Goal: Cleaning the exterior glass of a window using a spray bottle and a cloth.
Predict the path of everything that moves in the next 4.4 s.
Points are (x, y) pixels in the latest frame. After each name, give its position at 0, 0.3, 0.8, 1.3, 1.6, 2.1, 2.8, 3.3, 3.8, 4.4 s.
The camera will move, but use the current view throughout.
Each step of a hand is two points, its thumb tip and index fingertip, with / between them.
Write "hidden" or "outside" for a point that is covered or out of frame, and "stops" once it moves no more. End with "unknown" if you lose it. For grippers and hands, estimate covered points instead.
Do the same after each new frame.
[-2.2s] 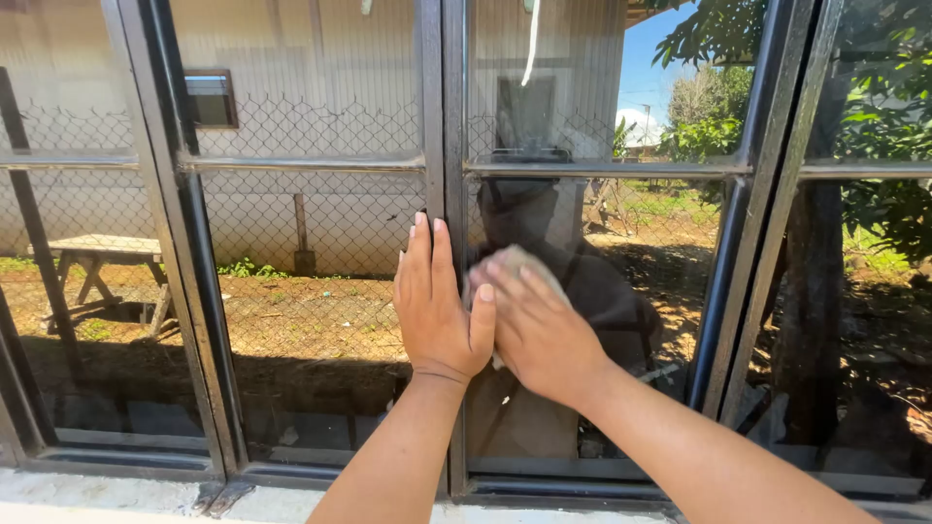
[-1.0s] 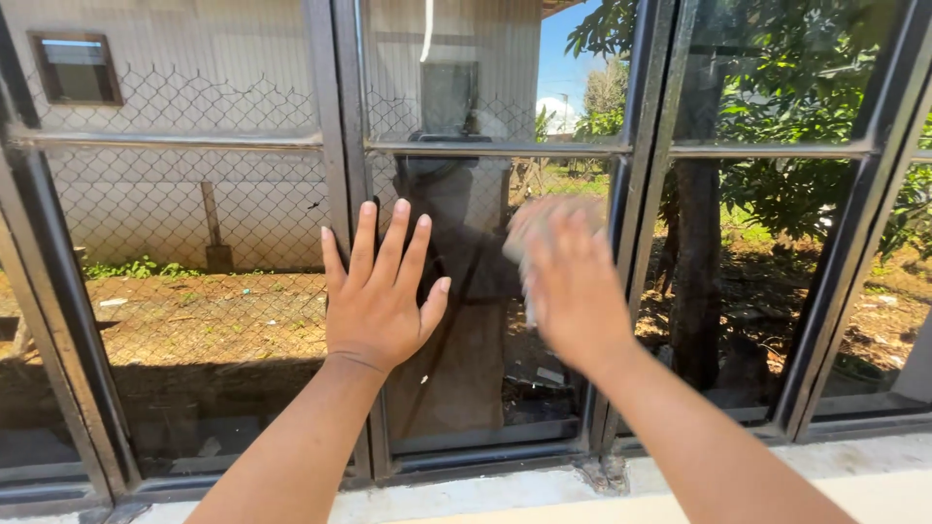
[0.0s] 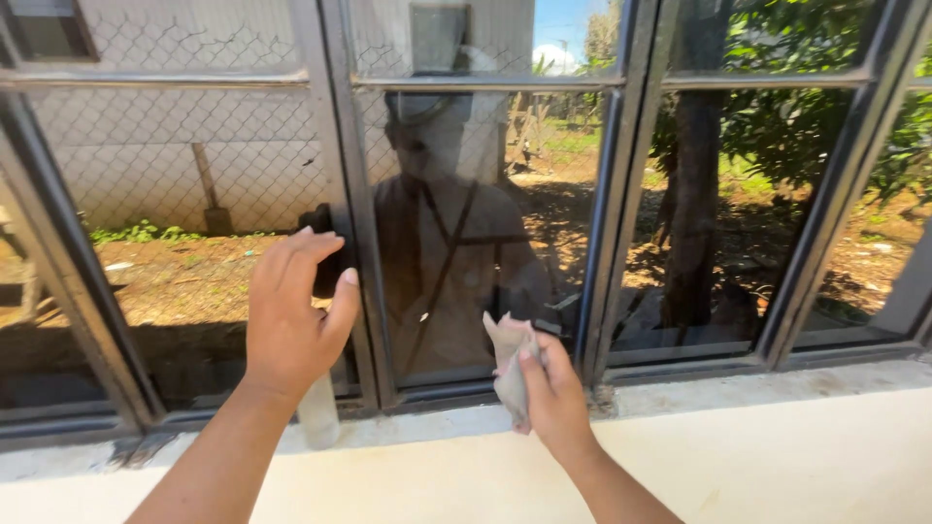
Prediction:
grey and pink cleaning cloth: (513, 367) (508, 384) (515, 448) (536, 452) (532, 459) (535, 438) (531, 442) (510, 438) (513, 449) (524, 446)
clear spray bottle with black nozzle: (317, 409) (317, 409) (379, 474) (454, 491) (468, 491) (470, 490) (494, 501) (511, 517) (503, 516) (492, 502)
left hand: (346, 276)/(335, 245) (323, 382)/(291, 355) (402, 459)/(379, 439) (473, 475)/(458, 446) (484, 476)/(451, 404) (487, 484)/(464, 413) (507, 506)/(496, 433) outside/(519, 456) outside/(514, 454) (506, 510)/(499, 438)
right hand: (522, 358)/(515, 343) (547, 356)/(506, 342) (546, 419)/(518, 419) (564, 417)/(537, 414) (553, 429)/(537, 414) (570, 421)/(552, 412) (563, 423)/(529, 417) (555, 421)/(518, 418) (553, 432)/(519, 424) (561, 425)/(524, 420)

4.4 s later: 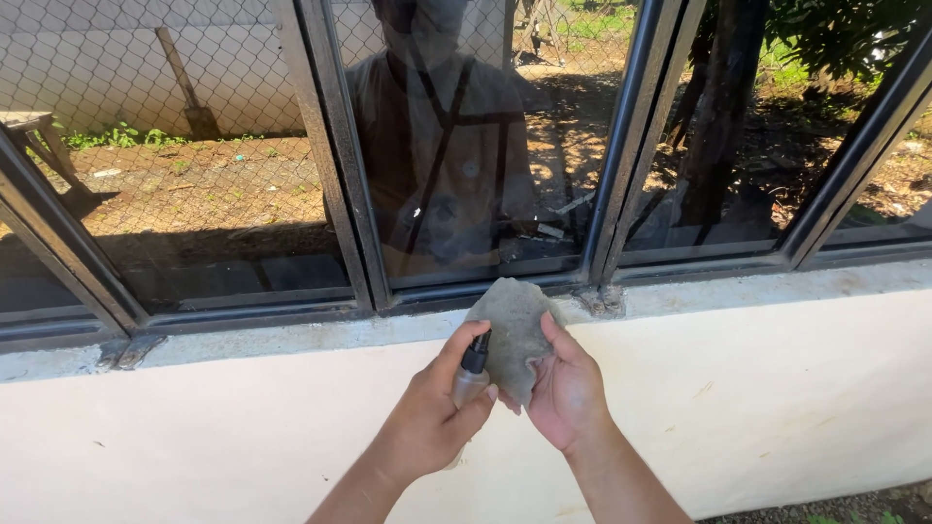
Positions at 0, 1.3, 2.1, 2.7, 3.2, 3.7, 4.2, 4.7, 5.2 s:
grey and pink cleaning cloth: (513, 335) (524, 336) (537, 323) (643, 172) outside outside outside outside outside
clear spray bottle with black nozzle: (470, 383) (342, 297) (261, 271) (261, 271) hidden hidden hidden hidden hidden
left hand: (492, 393)/(486, 326) (363, 286)/(337, 257) (323, 253)/(275, 216) (388, 188)/(368, 133) (388, 29)/outside outside outside outside outside
right hand: (552, 313)/(514, 310) (572, 305)/(538, 298) (588, 298)/(559, 288) (667, 149)/(677, 132) outside outside outside outside outside

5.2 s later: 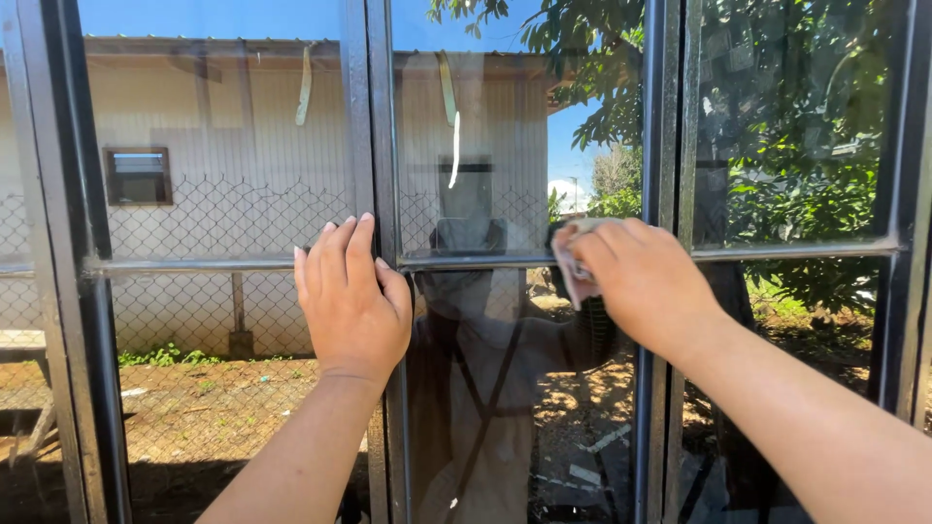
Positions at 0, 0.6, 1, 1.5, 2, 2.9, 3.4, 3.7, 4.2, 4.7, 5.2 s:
grey and pink cleaning cloth: (580, 255) (508, 252) (432, 251) (620, 254) (652, 247) (623, 244) (745, 212) (737, 248) (676, 235) (670, 361) (684, 333)
left hand: (381, 265)/(365, 218) (372, 264)/(356, 217) (374, 271)/(355, 224) (427, 272)/(384, 224) (477, 264)/(431, 217) (461, 286)/(453, 262) (383, 289)/(357, 257) (541, 281)/(531, 237) (603, 300)/(610, 247) (606, 303)/(619, 253) (619, 308)/(631, 262)
right hand: (597, 275)/(584, 248) (527, 273)/(505, 255) (434, 285)/(418, 261) (630, 280)/(613, 250) (659, 260)/(651, 247) (632, 264)/(620, 244) (751, 227)/(754, 205) (742, 226)/(746, 209) (682, 227)/(680, 206) (670, 383)/(674, 365) (681, 354)/(670, 341)

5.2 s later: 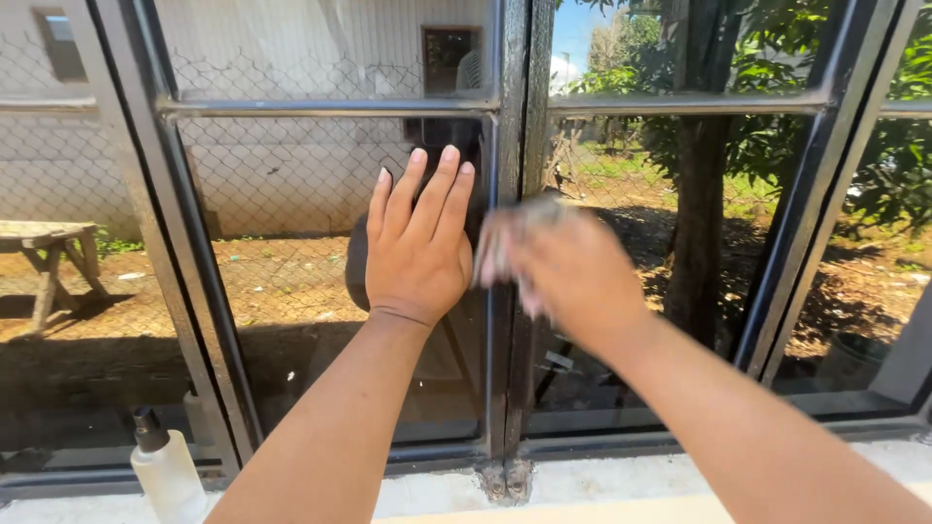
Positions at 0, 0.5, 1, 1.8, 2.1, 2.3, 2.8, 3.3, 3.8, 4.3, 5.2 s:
grey and pink cleaning cloth: (520, 247) (501, 331) (504, 435) (566, 383) (570, 408) (580, 417) (589, 434) (593, 422) (592, 427) (573, 407) (542, 163)
clear spray bottle with black nozzle: (166, 473) (166, 473) (166, 473) (235, 418) (403, 422) (472, 444) (543, 483) (552, 492) (527, 473) (384, 426) (395, 438)
left hand: (456, 218)/(465, 165) (439, 268)/(453, 224) (400, 389)/(414, 361) (245, 423)/(192, 386) (415, 415)/(381, 353) (490, 447)/(467, 369) (563, 487)/(554, 404) (572, 503)/(569, 416) (543, 467)/(539, 391) (411, 403)/(377, 368) (417, 422)/(385, 363)
right hand: (516, 269)/(502, 255) (510, 342)/(501, 328) (519, 461)/(505, 438) (578, 362)/(573, 355) (590, 386)/(578, 377) (614, 399)/(585, 372) (630, 418)/(593, 390) (632, 409)/(593, 381) (633, 412)/(595, 382) (614, 389)/(578, 361) (567, 126)/(561, 128)

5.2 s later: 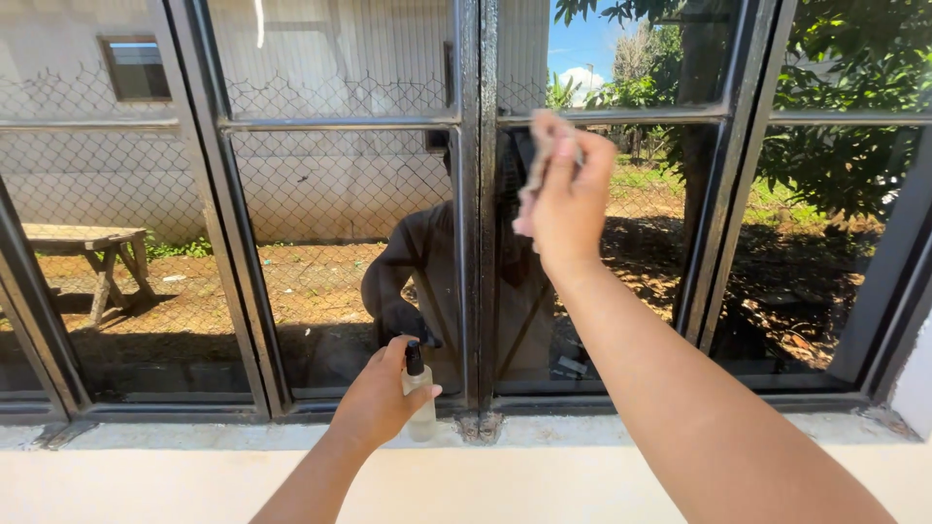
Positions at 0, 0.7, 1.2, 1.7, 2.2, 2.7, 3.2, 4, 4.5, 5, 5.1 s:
grey and pink cleaning cloth: (543, 167) (476, 389) (538, 227) (523, 286) (506, 197) (623, 155) (598, 145) (648, 151) (572, 376) (561, 195) (561, 184)
clear spray bottle with black nozzle: (418, 396) (408, 409) (400, 420) stops
left hand: (437, 386)/(411, 339) (450, 366)/(431, 322) (476, 296)/(457, 249) (482, 233)/(437, 180) (483, 237)/(436, 181) (478, 237)/(436, 180) (470, 238)/(424, 181) (469, 239)/(429, 184) (470, 240)/(429, 187) (441, 224)/(407, 190) (442, 226)/(399, 189)
right hand: (562, 137)/(559, 139) (493, 416)/(471, 408) (551, 239)/(543, 202) (487, 327)/(474, 300) (478, 247)/(465, 202) (596, 197)/(602, 139) (563, 183)/(576, 128) (606, 202)/(631, 155) (548, 422)/(553, 382) (566, 235)/(550, 190) (563, 218)/(550, 178)

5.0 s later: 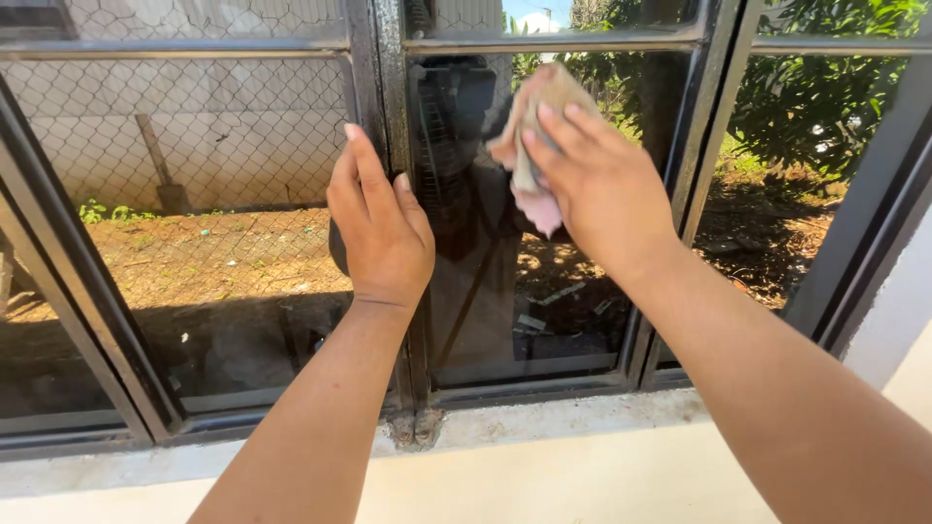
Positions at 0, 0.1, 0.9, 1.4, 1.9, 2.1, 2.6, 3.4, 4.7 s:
grey and pink cleaning cloth: (539, 143) (539, 129) (485, 308) (455, 139) (455, 343) (444, 376) (442, 367) (585, 374) (597, 379)
left hand: (400, 181)/(356, 138) (402, 184)/(345, 137) (419, 326)/(389, 194) (424, 331)/(395, 197) (427, 329)/(395, 234) (418, 331)/(387, 255) (407, 370)/(381, 329) (401, 388)/(361, 342) (420, 388)/(366, 345)
right hand: (545, 190)/(527, 137) (541, 171)/(527, 122) (483, 314)/(485, 334) (459, 163)/(440, 133) (462, 377)/(451, 365) (467, 397)/(445, 392) (451, 400)/(435, 379) (583, 395)/(587, 376) (622, 405)/(605, 381)

